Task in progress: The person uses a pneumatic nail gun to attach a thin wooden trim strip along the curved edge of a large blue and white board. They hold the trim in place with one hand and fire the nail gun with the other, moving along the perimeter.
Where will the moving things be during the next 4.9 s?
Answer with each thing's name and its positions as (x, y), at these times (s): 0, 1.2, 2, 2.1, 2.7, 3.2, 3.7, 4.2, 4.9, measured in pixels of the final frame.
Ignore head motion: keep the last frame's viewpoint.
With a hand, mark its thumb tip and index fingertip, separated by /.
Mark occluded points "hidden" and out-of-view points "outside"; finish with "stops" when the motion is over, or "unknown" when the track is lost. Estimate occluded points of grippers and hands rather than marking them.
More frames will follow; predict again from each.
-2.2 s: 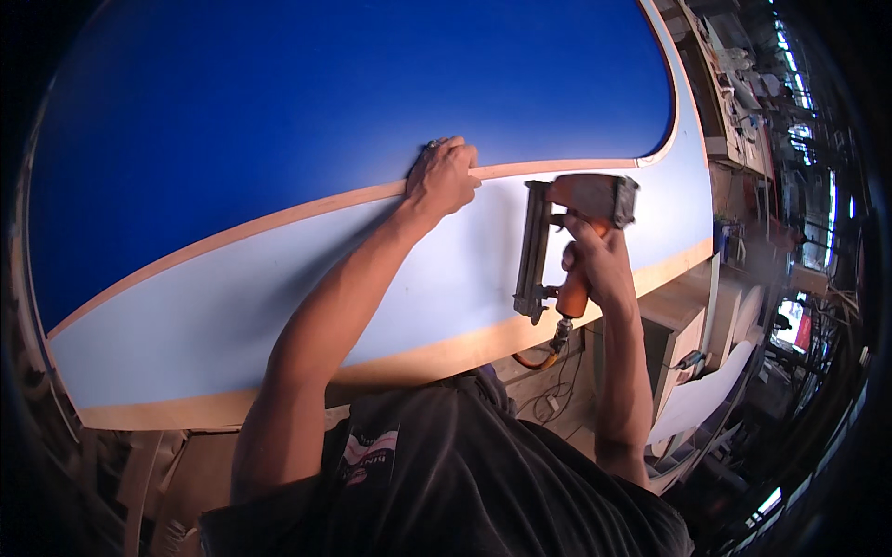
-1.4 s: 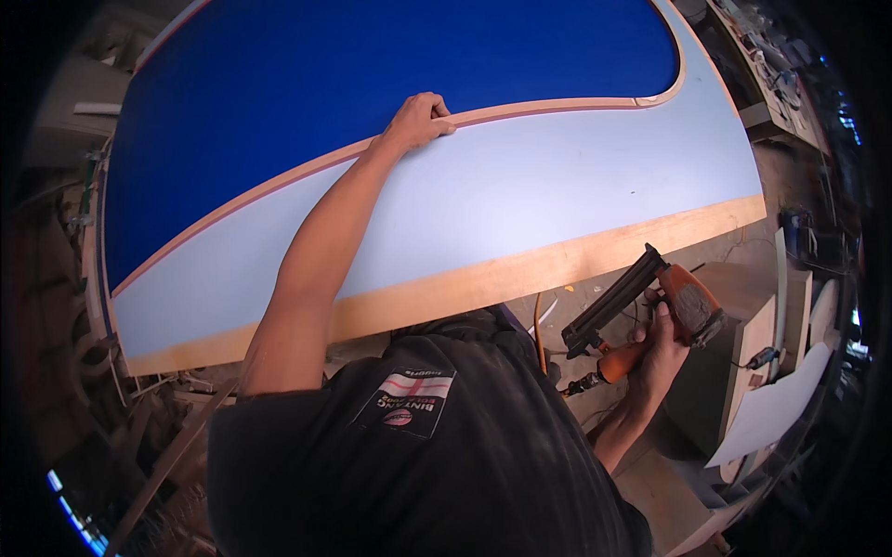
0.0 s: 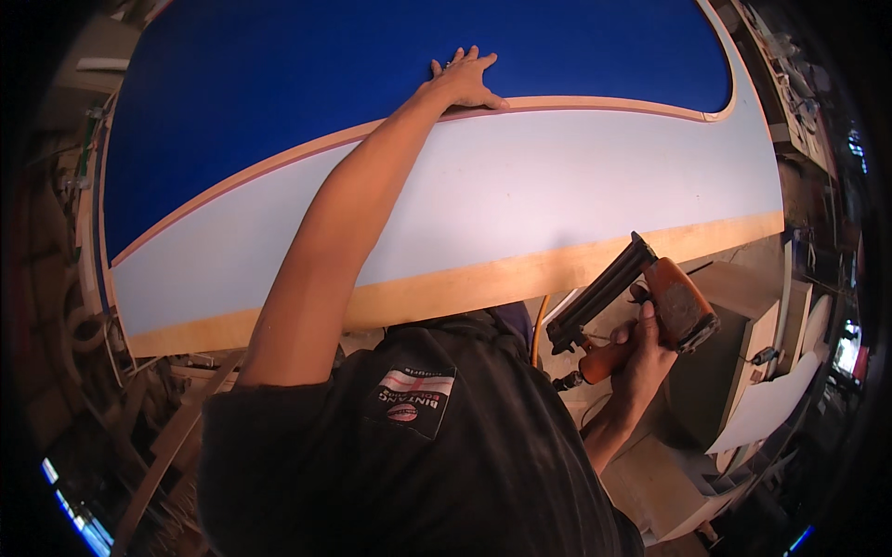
orange pneumatic nail gun: (641, 309) (646, 327) (571, 125) (570, 125) (566, 124) (568, 127) (573, 128) (572, 124) (575, 136)
thin wooden trim strip: (379, 128) (423, 114) (396, 137) stops
left hand: (504, 111)/(492, 55) (470, 117)/(491, 48) (514, 122)/(513, 59) (515, 121)/(514, 60) unknown
right hand: (649, 303)/(654, 290) (647, 319)/(652, 306) (558, 97)/(554, 107) (556, 97)/(553, 106) (550, 103)/(556, 120) (552, 107)/(559, 125) (557, 109)/(565, 120) (558, 102)/(563, 118) (562, 116)/(562, 126)

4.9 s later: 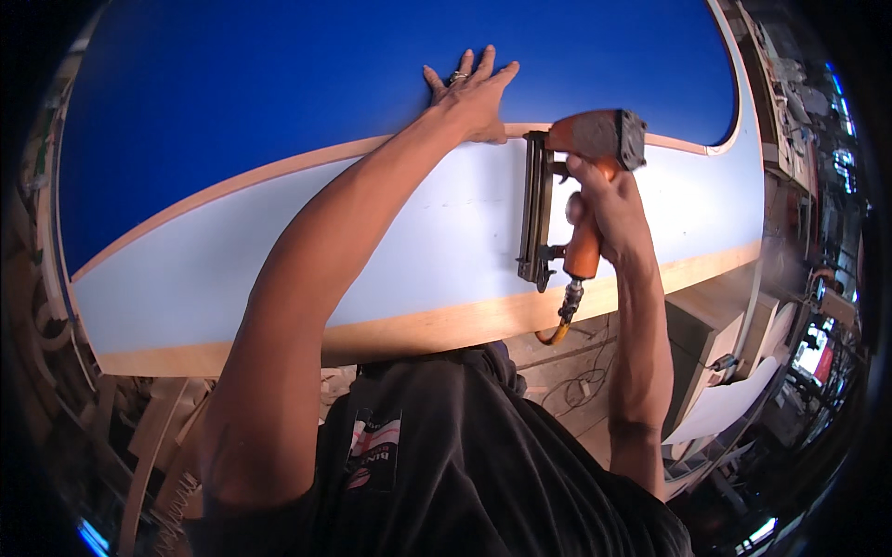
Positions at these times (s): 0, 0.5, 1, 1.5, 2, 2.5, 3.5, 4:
orange pneumatic nail gun: (581, 184) (644, 373) (613, 386) (609, 385) (612, 386) (611, 385) (610, 387) (571, 364)
thin wooden trim strip: (374, 143) (391, 126) (375, 118) (381, 122) (384, 122) (409, 114) (341, 123) (339, 160)
left hand: (499, 140)/(512, 66) (472, 132)/(491, 57) (464, 121)/(481, 62) (410, 124)/(403, 112) (409, 126)/(405, 108) (535, 113)/(528, 98) (276, 156)/(261, 138) (420, 157)/(414, 139)
right hand: (573, 161)/(567, 166) (655, 358)/(655, 357) (628, 377)/(629, 374) (625, 376)/(625, 372) (629, 372)/(629, 369) (625, 374)/(626, 370) (627, 375)/(626, 371) (585, 356)/(575, 347)

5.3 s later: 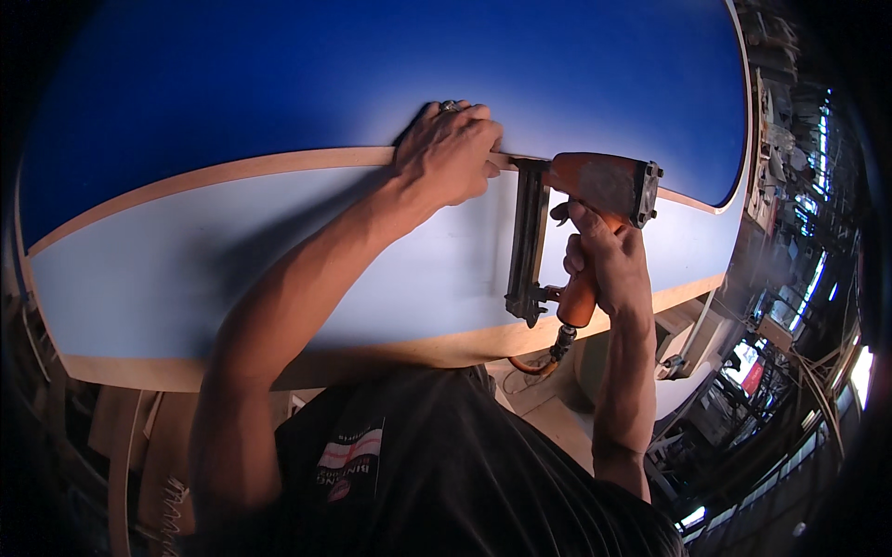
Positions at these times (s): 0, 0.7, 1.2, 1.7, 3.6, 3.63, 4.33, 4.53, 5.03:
orange pneumatic nail gun: (578, 223) (585, 225) (586, 231) (590, 312) (419, 324) (412, 326) (326, 235) (321, 224) (330, 230)
thin wooden trim strip: (374, 155) (380, 149) (387, 155) (381, 132) (300, 146) (302, 145) (239, 163) (235, 165) (236, 170)
left hand: (488, 165)/(484, 153) (495, 162)/(489, 152) (497, 163)/(492, 154) (490, 148)/(480, 136) (320, 151)/(313, 140) (318, 153)/(312, 142) (272, 171)/(269, 155) (274, 171)/(270, 155) (280, 172)/(284, 154)
right hand: (574, 206)/(568, 205) (578, 210)/(571, 216) (579, 215)/(571, 225) (598, 307)/(587, 296) (408, 310)/(418, 298) (396, 311)/(409, 300) (291, 211)/(328, 216) (287, 198)/(326, 200) (302, 199)/(337, 219)

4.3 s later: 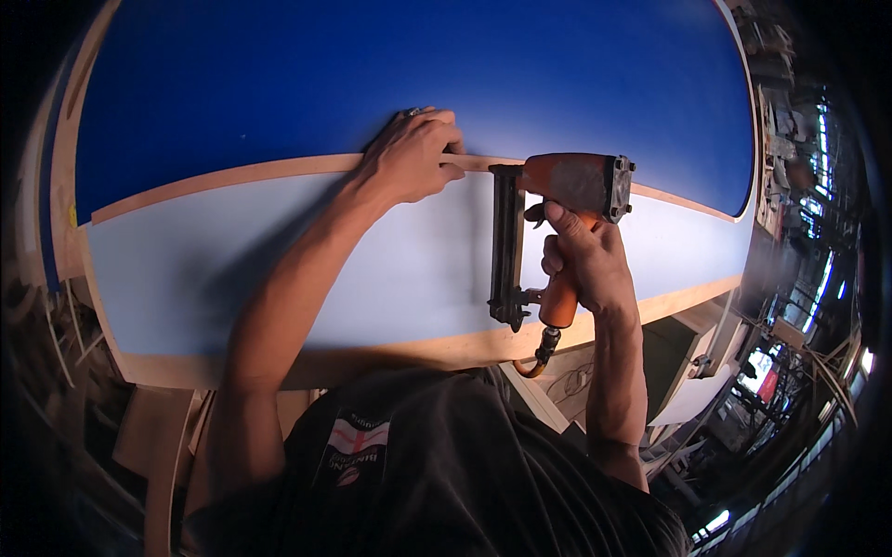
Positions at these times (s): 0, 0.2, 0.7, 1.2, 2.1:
orange pneumatic nail gun: (557, 223) (555, 215) (556, 220) (559, 222) (589, 366)
thin wooden trim strip: (418, 160) (413, 162) (409, 166) (411, 162) (444, 152)
left hand: (455, 173)/(452, 159) (457, 173)/(454, 159) (461, 175)/(464, 161) (467, 170)/(463, 161) (452, 165)/(468, 148)
right hand: (550, 202)/(541, 212) (549, 193)/(539, 200) (551, 196)/(546, 214) (547, 205)/(544, 214) (601, 352)/(592, 351)

